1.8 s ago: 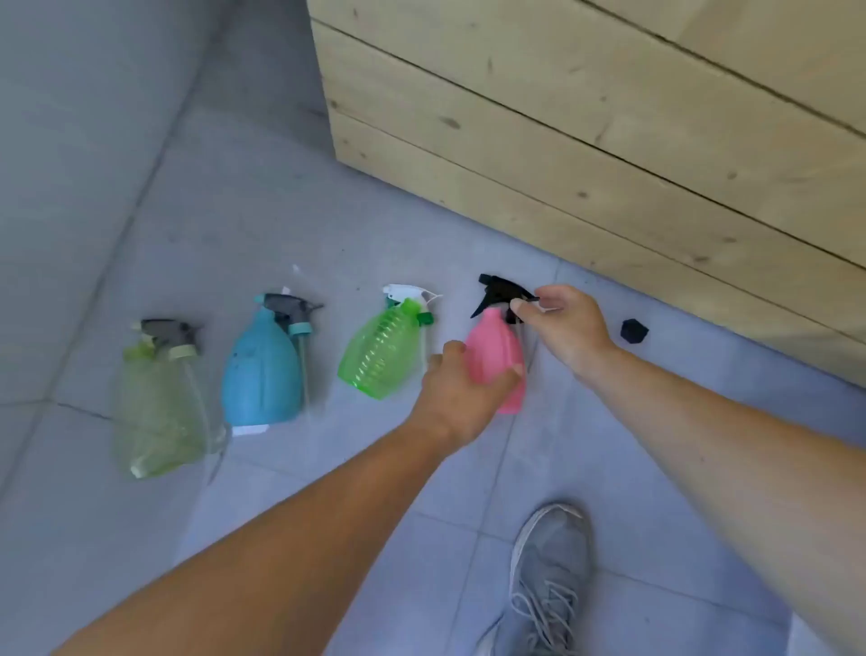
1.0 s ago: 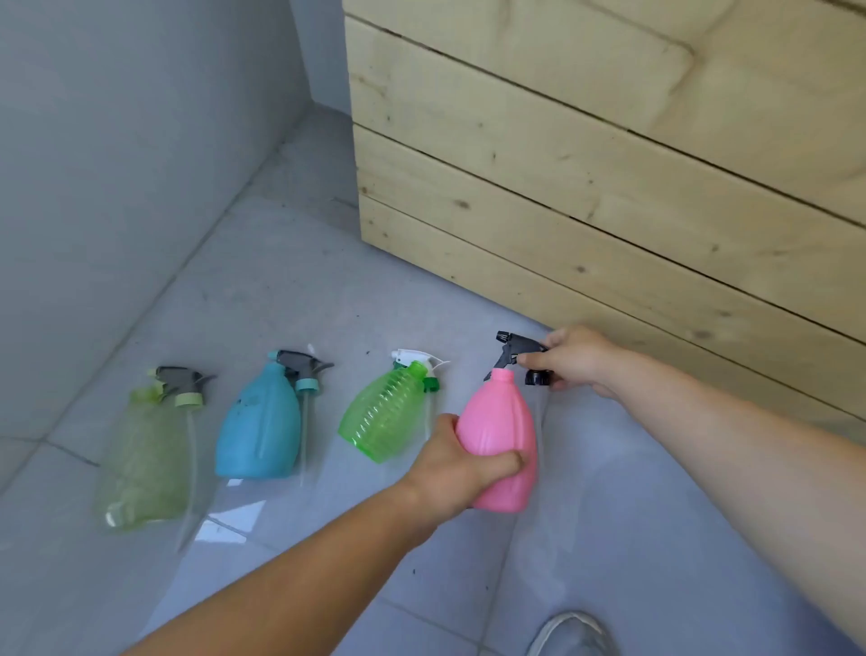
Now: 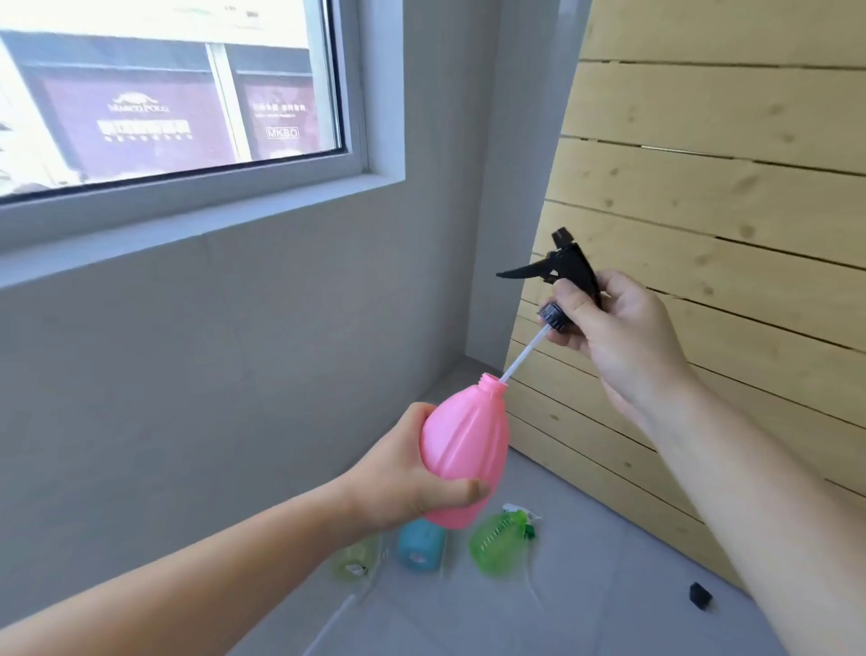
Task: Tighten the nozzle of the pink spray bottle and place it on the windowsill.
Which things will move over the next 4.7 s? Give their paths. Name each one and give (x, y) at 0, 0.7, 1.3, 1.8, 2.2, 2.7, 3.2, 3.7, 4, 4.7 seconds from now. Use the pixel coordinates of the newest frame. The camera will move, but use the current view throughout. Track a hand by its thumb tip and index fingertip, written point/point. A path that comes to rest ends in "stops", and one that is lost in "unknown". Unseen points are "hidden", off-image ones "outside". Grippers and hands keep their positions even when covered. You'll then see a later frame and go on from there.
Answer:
pink bottle body: (465, 449) (488, 463) (493, 478) (504, 485) (494, 491) (495, 473) (490, 464) (485, 478) (482, 474) (481, 467)
black spray nozzle: (568, 268) (535, 350) (547, 353) (555, 357) (554, 369) (554, 366) (553, 366) (561, 377) stops
left hand: (479, 491)/(454, 422) (500, 492)/(493, 432) (495, 482)/(518, 462) (516, 480)/(534, 480) (500, 485)/(529, 471) (511, 488)/(505, 440) (509, 484)/(491, 433) (491, 468)/(501, 452) (488, 453)/(505, 449) (490, 461)/(495, 441)
right hand: (560, 284)/(558, 291) (527, 371)/(518, 373) (537, 381)/(519, 368) (545, 385)/(527, 373) (533, 406)/(519, 393) (530, 403)/(532, 397) (532, 414)/(535, 400) (550, 429)/(533, 403) stops

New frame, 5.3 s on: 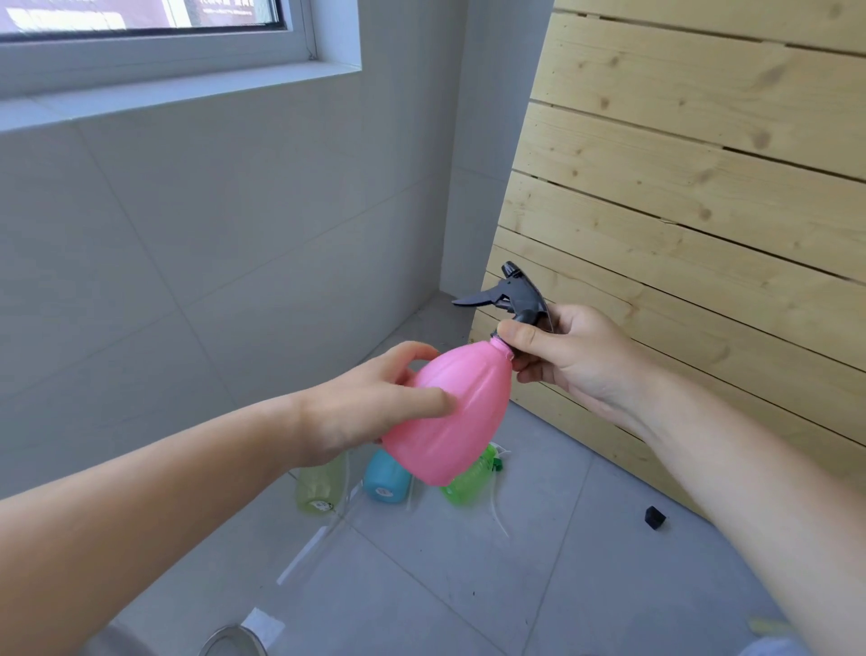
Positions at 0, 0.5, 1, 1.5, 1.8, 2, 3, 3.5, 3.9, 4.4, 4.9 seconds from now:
pink bottle body: (452, 410) (462, 423) (472, 423) (473, 424) (475, 423) (474, 420) (482, 419) stops
black spray nozzle: (516, 295) (500, 294) (504, 288) (493, 289) (494, 286) (495, 282) (502, 274) (503, 272) (507, 276) stops
left hand: (456, 408)/(455, 365) (477, 420)/(460, 399) (480, 408)/(474, 403) (488, 405)/(480, 403) (497, 399)/(491, 406) (494, 403)/(488, 400) (481, 403)/(482, 394) (500, 407)/(475, 388) (512, 416)/(483, 386) (513, 405)/(494, 387) (500, 401)/(498, 392)
right hand: (498, 331)/(501, 338) (488, 325)/(486, 333) (490, 317)/(490, 329) (491, 313)/(478, 334) (492, 305)/(478, 321) (494, 304)/(478, 317) (500, 308)/(480, 314) (502, 305)/(481, 310) (499, 304)/(481, 315) (505, 302)/(487, 312) (508, 300)/(486, 305)

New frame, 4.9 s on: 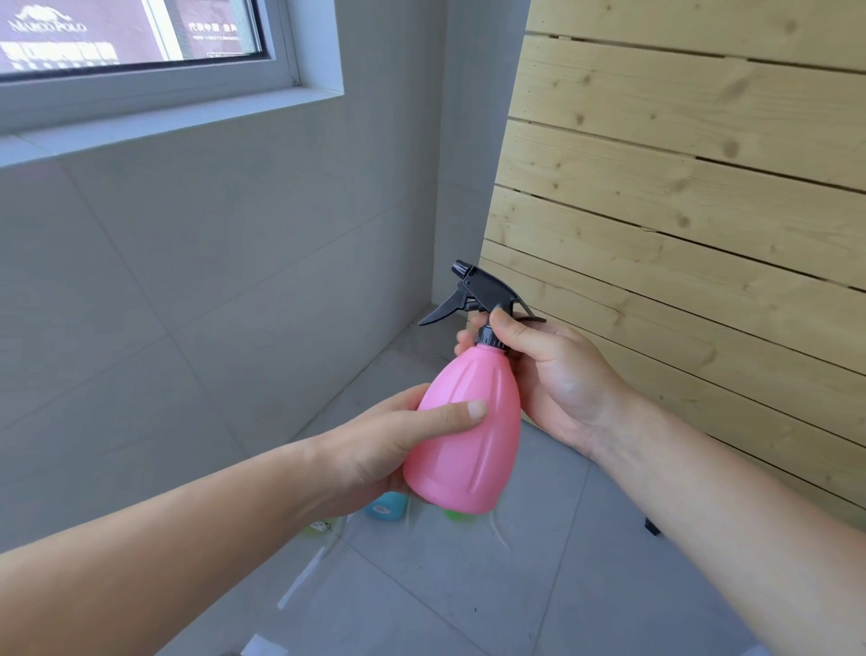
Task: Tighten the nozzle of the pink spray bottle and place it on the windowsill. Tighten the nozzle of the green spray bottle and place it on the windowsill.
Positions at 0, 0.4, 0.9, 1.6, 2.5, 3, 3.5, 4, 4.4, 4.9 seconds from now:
pink bottle body: (465, 430) (457, 416) (453, 419) (438, 406) (247, 48) (230, 56) (222, 56) stops
black spray nozzle: (484, 289) (486, 280) (480, 284) (457, 269) outside outside stops
left hand: (484, 416)/(485, 406) (490, 423)/(465, 377) (487, 424)/(462, 387) (469, 412)/(448, 370) (213, 23)/(207, 22) (193, 36)/(183, 29) (262, 135)/(227, 104) (411, 372)/(391, 368) (479, 474)/(448, 449) (478, 494)/(447, 494)
right hand: (490, 314)/(470, 321) (488, 313)/(470, 314) (480, 310)/(464, 316) (469, 297)/(447, 306) (213, 24)/(248, 5) (217, 53)/(232, 22) (343, 166)/(363, 156) (446, 352)/(453, 349) (490, 453)/(503, 453) (482, 460)/(492, 463)

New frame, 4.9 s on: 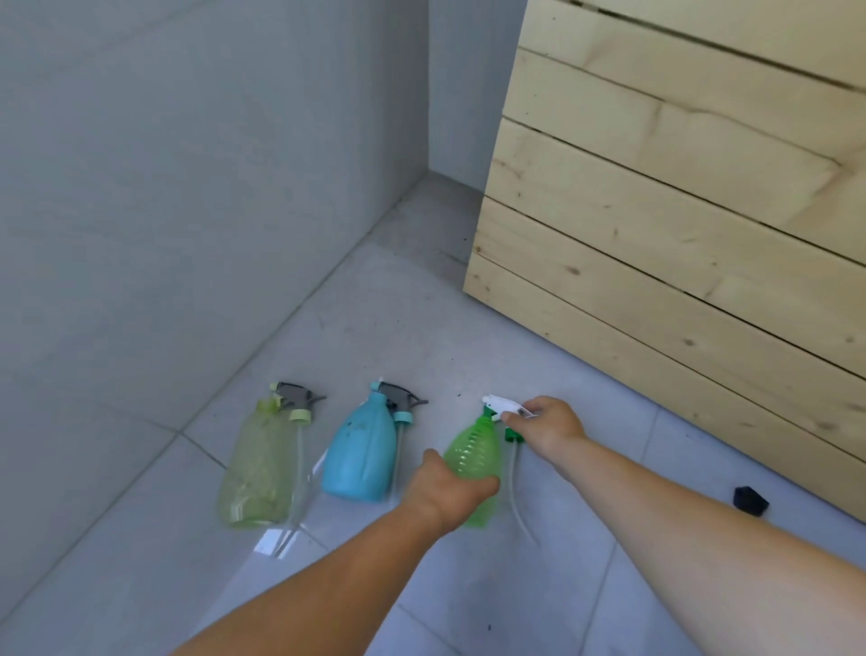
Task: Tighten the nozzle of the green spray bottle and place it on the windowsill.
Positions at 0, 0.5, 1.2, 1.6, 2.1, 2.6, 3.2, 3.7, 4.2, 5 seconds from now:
green ribbed bottle body: (474, 463) (471, 443) (355, 418) (334, 516) (268, 599) (324, 547) (303, 619) (344, 579) hidden hidden
white and green spray nozzle: (507, 408) (531, 344) hidden hidden hidden hidden hidden hidden hidden hidden
left hand: (497, 479)/(450, 468) (496, 474)/(448, 449) outside/(199, 522) unknown
right hand: (503, 415)/(516, 416) (528, 358)/(534, 351) unknown

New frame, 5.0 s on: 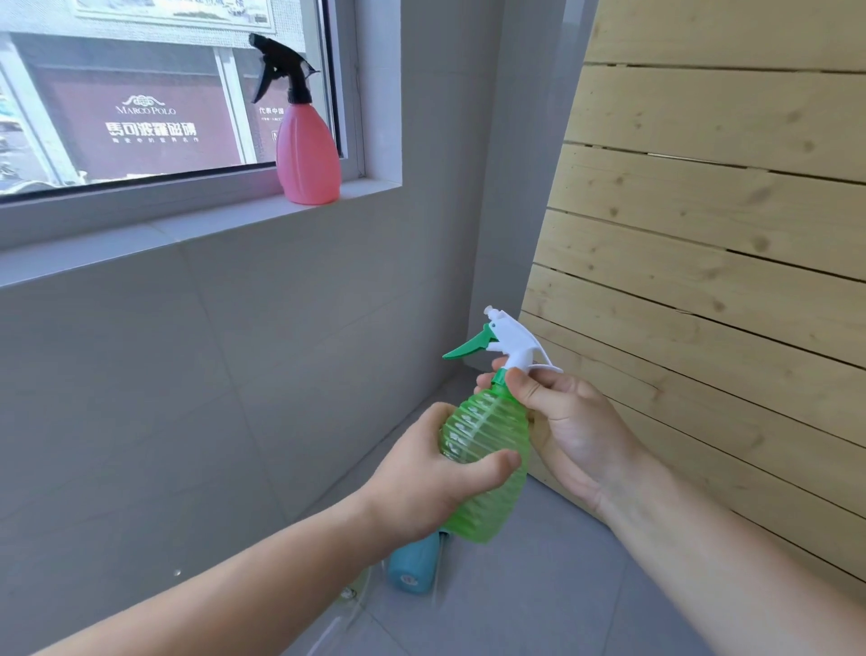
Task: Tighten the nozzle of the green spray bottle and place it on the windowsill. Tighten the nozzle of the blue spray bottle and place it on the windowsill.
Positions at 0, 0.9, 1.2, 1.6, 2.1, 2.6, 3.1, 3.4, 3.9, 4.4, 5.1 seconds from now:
green ribbed bottle body: (483, 460) (391, 383) (297, 264) (219, 162) (222, 170) stops
white and green spray nozzle: (510, 337) (377, 256) (253, 129) (164, 35) (181, 60) stops
blue bottle body: (413, 564) (413, 564) (413, 564) (413, 564) (413, 564) (413, 564) (413, 564) (413, 564) (422, 540) (421, 554) (427, 463)
grey and blue spray nozzle: (443, 520) (443, 520) (443, 520) (443, 520) (443, 520) (443, 520) (443, 520) (443, 520) (438, 513) (444, 515) (524, 355)
left hand: (520, 459)/(481, 437) (390, 342)/(387, 355) (268, 238)/(270, 243) (199, 135)/(193, 139) (211, 159)/(192, 152) (207, 169)/(170, 156) (398, 431)/(374, 429) (424, 513)/(396, 508) (438, 544)/(407, 547) (439, 549)/(417, 560) (442, 503)/(419, 444)
right hand: (504, 374)/(490, 375) (417, 371)/(408, 350) (299, 280)/(302, 232) (209, 171)/(229, 126) (213, 180)/(236, 146) (255, 200)/(288, 172) (429, 439)/(440, 432) (455, 514)/(466, 512) (438, 519)/(456, 510) (444, 527)/(451, 529) (522, 372)/(521, 365)

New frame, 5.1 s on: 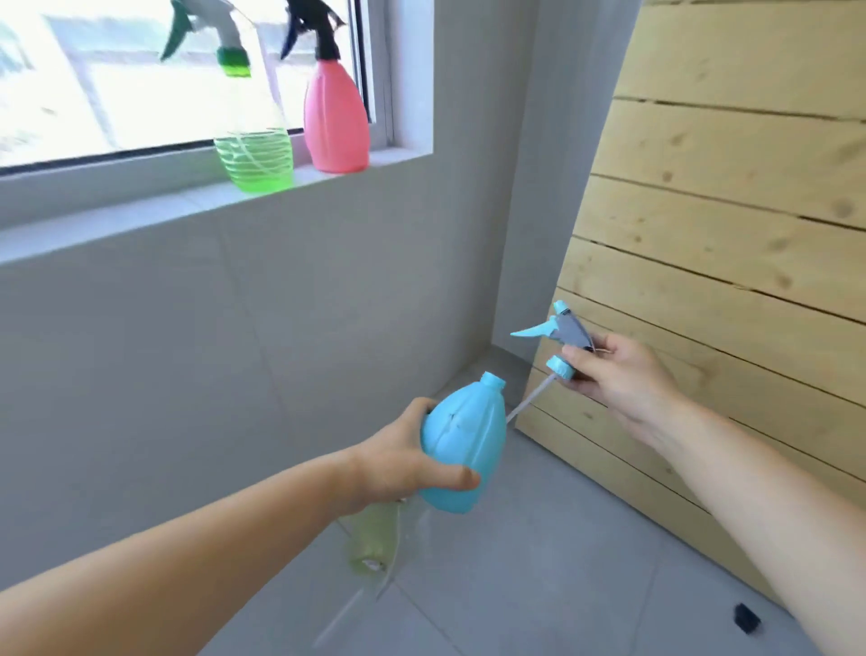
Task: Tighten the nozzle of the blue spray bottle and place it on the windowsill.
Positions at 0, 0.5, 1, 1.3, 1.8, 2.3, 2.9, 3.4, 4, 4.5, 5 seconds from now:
blue bottle body: (463, 442) (462, 458) (472, 448) (462, 454) (468, 461) (474, 461) (492, 478) (497, 465) stops
grey and blue spray nozzle: (567, 331) (656, 279) (558, 327) (544, 335) (550, 332) (543, 349) (521, 345) (532, 334) (534, 325) (530, 315) (533, 315)
left hand: (479, 483)/(453, 422) (470, 512)/(452, 417) (480, 497)/(476, 408) (469, 495)/(477, 419) (467, 487)/(481, 423) (488, 505)/(477, 420) (501, 489)/(491, 459) (529, 493)/(474, 436) (499, 429)/(508, 438) (519, 465)/(537, 455) (523, 470)/(520, 439)
right hand: (563, 350)/(563, 342) (646, 308)/(640, 299) (546, 356)/(536, 339) (536, 365)/(522, 338) (543, 362)/(520, 335) (519, 377)/(516, 354) (513, 367)/(503, 362) (526, 353)/(512, 347) (529, 346)/(519, 345) (533, 338)/(514, 342) (535, 341)/(523, 343)

